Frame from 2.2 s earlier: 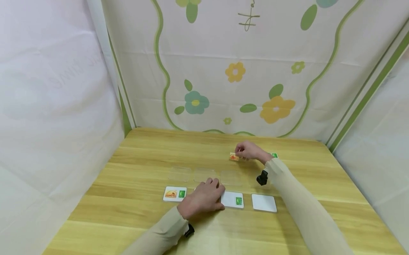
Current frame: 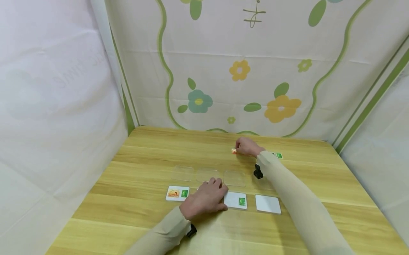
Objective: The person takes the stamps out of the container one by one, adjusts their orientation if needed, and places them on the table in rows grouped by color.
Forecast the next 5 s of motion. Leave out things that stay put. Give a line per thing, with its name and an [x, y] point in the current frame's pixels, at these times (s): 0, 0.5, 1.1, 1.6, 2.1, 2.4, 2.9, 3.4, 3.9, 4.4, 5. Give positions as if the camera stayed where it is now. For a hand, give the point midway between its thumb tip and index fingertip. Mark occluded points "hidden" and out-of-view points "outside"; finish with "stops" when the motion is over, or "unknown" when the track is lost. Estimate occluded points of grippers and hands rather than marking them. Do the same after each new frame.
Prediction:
right hand: [238, 151] [239, 151] [237, 154] [239, 160] [240, 165] [239, 167] [240, 174] [239, 184] [241, 196] [242, 200] [242, 203]

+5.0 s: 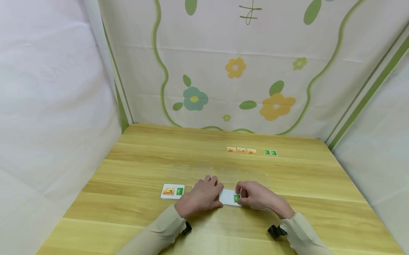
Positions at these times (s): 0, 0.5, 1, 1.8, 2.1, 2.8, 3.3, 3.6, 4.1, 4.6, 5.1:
green stamp: [237, 198] [237, 198] [238, 198] [235, 195] [236, 195] [236, 192] [241, 186] [244, 182] [254, 170] [263, 165] [268, 156]
right hand: [237, 200] [237, 200] [239, 200] [234, 198] [235, 199] [236, 195] [241, 188] [245, 184] [256, 170] [265, 166] [270, 157]

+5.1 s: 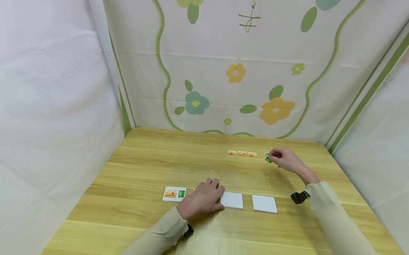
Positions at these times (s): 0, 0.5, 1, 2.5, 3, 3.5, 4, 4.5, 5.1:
green stamp: [268, 159] [271, 155] [275, 153] [281, 155] stops
right hand: [271, 159] [273, 154] [277, 152] [285, 155] [285, 157] [285, 157] [287, 158] [289, 161] [286, 162]

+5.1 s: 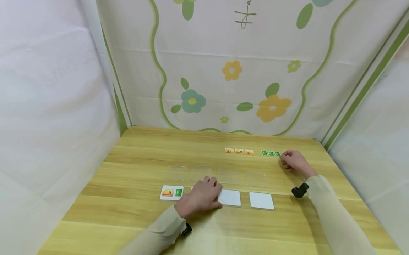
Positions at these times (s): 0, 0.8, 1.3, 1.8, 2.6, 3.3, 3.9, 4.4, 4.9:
left hand: [219, 204] [219, 200] [219, 196] [211, 193] [199, 195] [195, 199] stops
right hand: [283, 160] [271, 156] [256, 159] [240, 163] [215, 180] [203, 190] [200, 195] stops

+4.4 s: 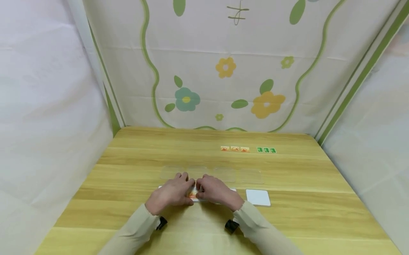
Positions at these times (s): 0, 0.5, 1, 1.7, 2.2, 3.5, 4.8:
orange stamp: [193, 195] [193, 195] [194, 195] [195, 191] [197, 188] [204, 178] [205, 165]
right hand: [197, 196] [197, 195] [198, 194] [198, 192] [201, 190] [210, 179] [210, 164]

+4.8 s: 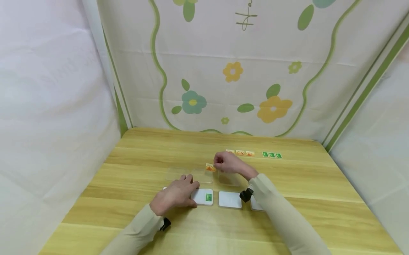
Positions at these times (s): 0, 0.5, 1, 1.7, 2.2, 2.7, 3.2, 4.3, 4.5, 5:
orange stamp: [210, 168] [212, 160] [213, 159] [215, 155] [217, 153] [218, 151] stops
right hand: [215, 167] [217, 159] [217, 158] [219, 153] [221, 151] [223, 150] stops

